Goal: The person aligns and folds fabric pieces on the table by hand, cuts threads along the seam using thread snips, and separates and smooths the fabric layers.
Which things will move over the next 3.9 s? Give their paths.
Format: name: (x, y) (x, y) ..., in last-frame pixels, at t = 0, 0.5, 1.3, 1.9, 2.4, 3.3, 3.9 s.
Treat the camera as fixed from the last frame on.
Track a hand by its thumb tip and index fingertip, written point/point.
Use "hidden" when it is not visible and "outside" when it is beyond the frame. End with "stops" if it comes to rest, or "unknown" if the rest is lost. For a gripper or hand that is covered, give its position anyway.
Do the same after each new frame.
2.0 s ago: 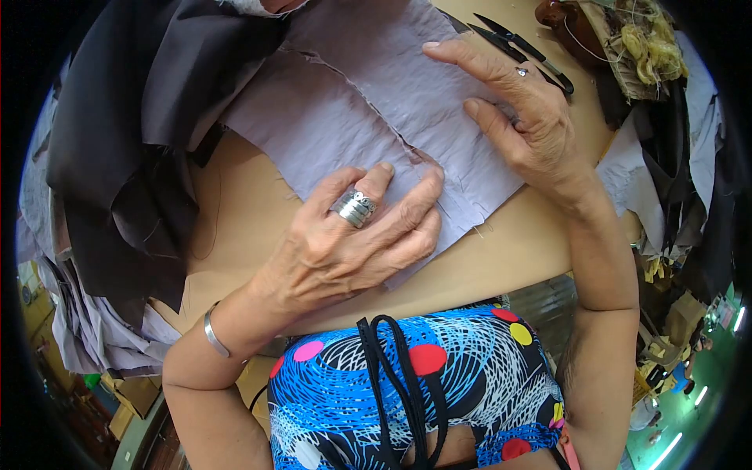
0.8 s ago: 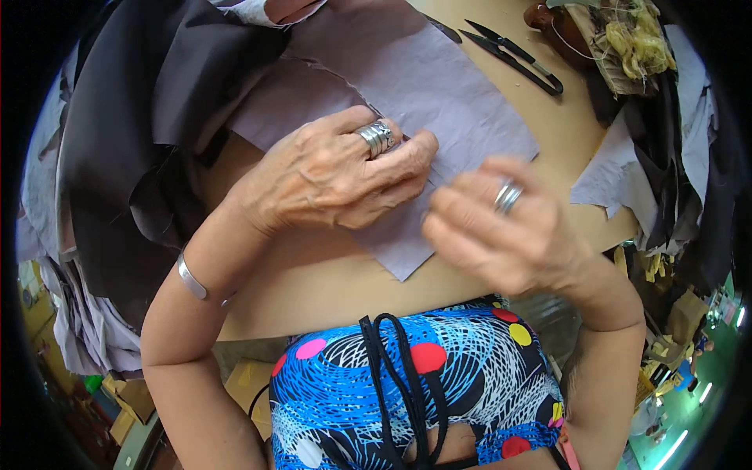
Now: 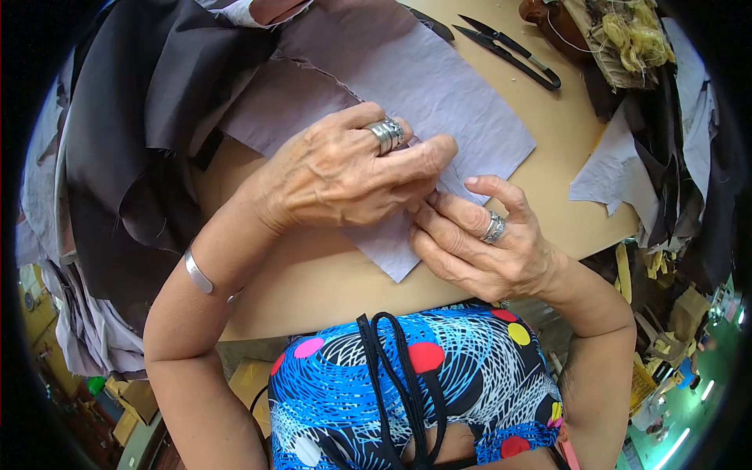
lavender seamed fabric piece: (391, 117) (384, 124) (380, 123) (384, 121) (377, 123) stops
left hand: (403, 179)/(425, 158) (381, 192)/(420, 166) (386, 189)/(428, 163) (375, 200)/(432, 177) (374, 206)/(399, 175) (363, 197)/(407, 155) (375, 196)/(401, 150)
right hand: (438, 254)/(427, 235) (480, 140)/(470, 90) (479, 109)/(438, 59) (472, 110)/(439, 39) (450, 101)/(411, 11) (453, 116)/(386, 20) (452, 107)/(390, 19)

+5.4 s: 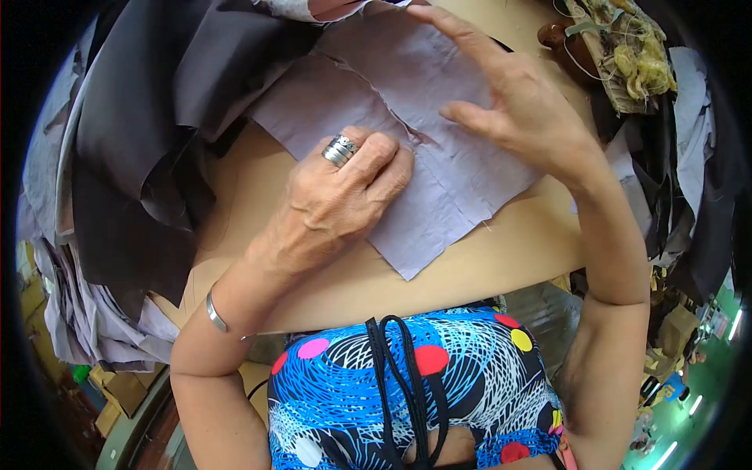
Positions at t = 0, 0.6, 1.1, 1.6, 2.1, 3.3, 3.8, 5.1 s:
lavender seamed fabric piece: (399, 125) (401, 124) (407, 123) (408, 131) (416, 133) (415, 136) (417, 136) (404, 125)
left hand: (381, 184)/(406, 153) (384, 179)/(415, 137) (369, 167)/(401, 142) (389, 156)/(413, 138) (394, 151)/(424, 133) (393, 163)/(426, 146) (408, 159)/(423, 140) (372, 177)/(397, 170)
right hand: (454, 83)/(414, 6) (467, 99)/(422, 18) (459, 95)/(424, 28) (434, 235)/(429, 205) (432, 239)/(425, 199) (435, 238)/(416, 208) (435, 238)/(416, 211) (452, 103)/(414, 7)

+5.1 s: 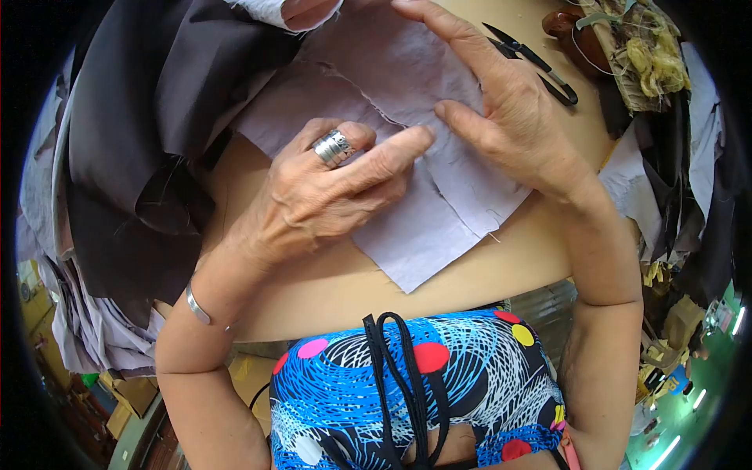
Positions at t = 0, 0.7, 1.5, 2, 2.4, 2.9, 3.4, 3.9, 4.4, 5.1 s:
left hand: (368, 182)/(395, 175) (378, 199)/(400, 198) (370, 191)/(385, 179) (368, 183)/(389, 178) (375, 181)/(390, 170) (355, 179)/(377, 154) (349, 177)/(374, 160) (359, 177)/(376, 171) (357, 156)/(371, 147) (373, 115)/(397, 87)
right hand: (452, 100)/outside (455, 102)/(405, 2) (445, 87)/outside (445, 85)/outside (446, 87)/outside (445, 78)/outside (443, 68)/outside (439, 73)/outside (431, 68)/outside (430, 67)/outside

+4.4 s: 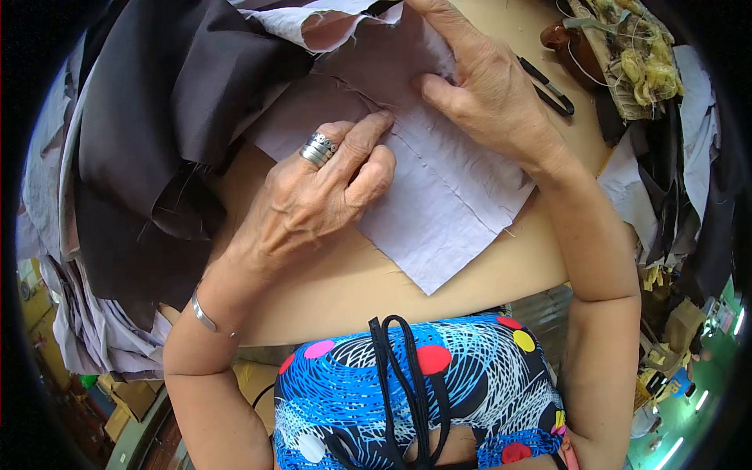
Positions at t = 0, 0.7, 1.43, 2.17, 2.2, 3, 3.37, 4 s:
left hand: (364, 166)/(378, 159) (379, 128)/(403, 101) (369, 146)/(397, 126) (354, 168)/(397, 141) (355, 168)/(396, 141) (374, 151)/(395, 135) (356, 172)/(400, 145) (362, 172)/(399, 140)
right hand: (434, 83)/outside (433, 82)/outside (432, 92)/outside (425, 100)/outside (424, 100)/outside (434, 101)/(381, 2) (425, 99)/outside (426, 97)/outside

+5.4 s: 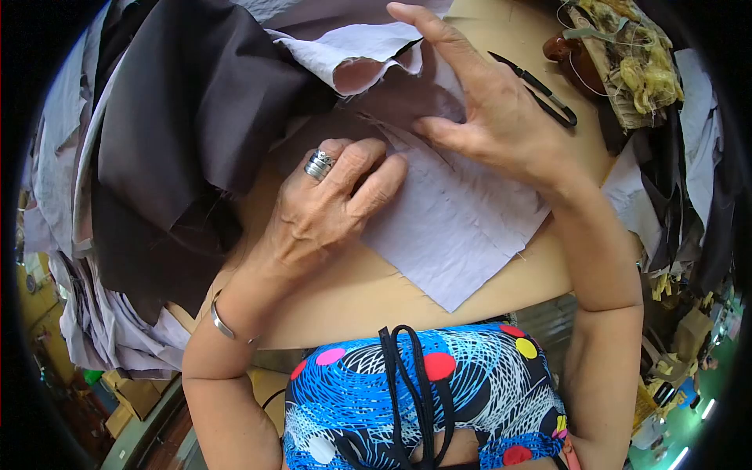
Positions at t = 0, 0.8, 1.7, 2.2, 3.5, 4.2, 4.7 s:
lavender seamed fabric piece: (429, 169) (427, 171) (423, 159) (420, 162) (410, 156) (412, 157) (407, 161)
dark brown fabric: (188, 141) (188, 141) (182, 146) (183, 148) (170, 146) (184, 147) (184, 147)
left hand: (354, 186)/(406, 156) (363, 184)/(422, 154) (356, 85)/(371, 57) (384, 101)/(374, 92) (346, 49)/(335, 48) (359, 59)/(342, 53) (347, 57)/(338, 49)
right hand: (437, 105)/outside (442, 111)/(401, 13) (448, 178)/(417, 136) (444, 177)/(412, 134) (440, 171)/(401, 129) (468, 191)/(442, 164) (424, 151)/(400, 140)

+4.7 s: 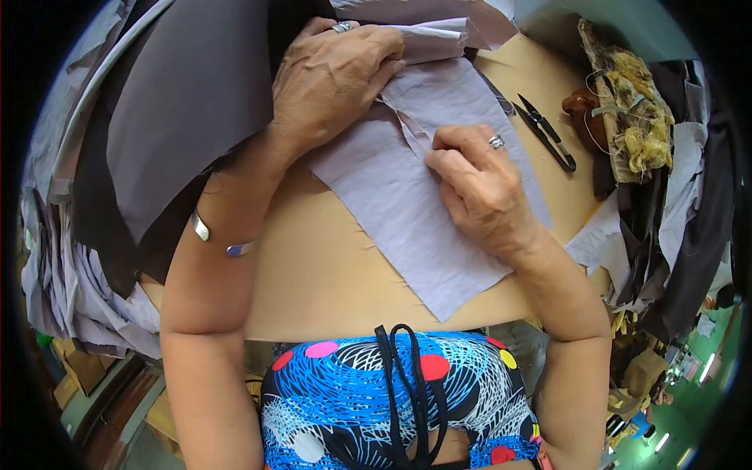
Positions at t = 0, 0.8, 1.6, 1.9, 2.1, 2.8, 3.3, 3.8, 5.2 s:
lavender seamed fabric piece: (430, 174) (440, 174) (442, 174) (443, 174) (444, 175) (441, 184) (433, 178) (433, 180) (424, 190)
dark brown fabric: (188, 115) (188, 115) (188, 115) (188, 115) (188, 115) (188, 115) (190, 93) (201, 90) (180, 127)
black thread snips: (546, 134) (546, 134) (546, 134) (546, 134) (546, 134) (546, 134) (546, 134) (546, 134) (471, 137)
left hand: (399, 65)/(392, 56) (363, 162)/(396, 145) (375, 169)/(388, 158) (378, 172)/(389, 165) (378, 174)/(386, 172) (372, 145)/(389, 131) (385, 67)/(371, 59) (387, 67)/(370, 64) (387, 71)/(372, 66)
right hand: (445, 168)/(431, 154) (454, 87)/(465, 25) (459, 78)/(441, 2) (455, 79)/(437, 7) (465, 68)/(443, 12) (436, 171)/(421, 138) (427, 161)/(412, 128) (422, 152)/(406, 122) (486, 155)/(478, 122)

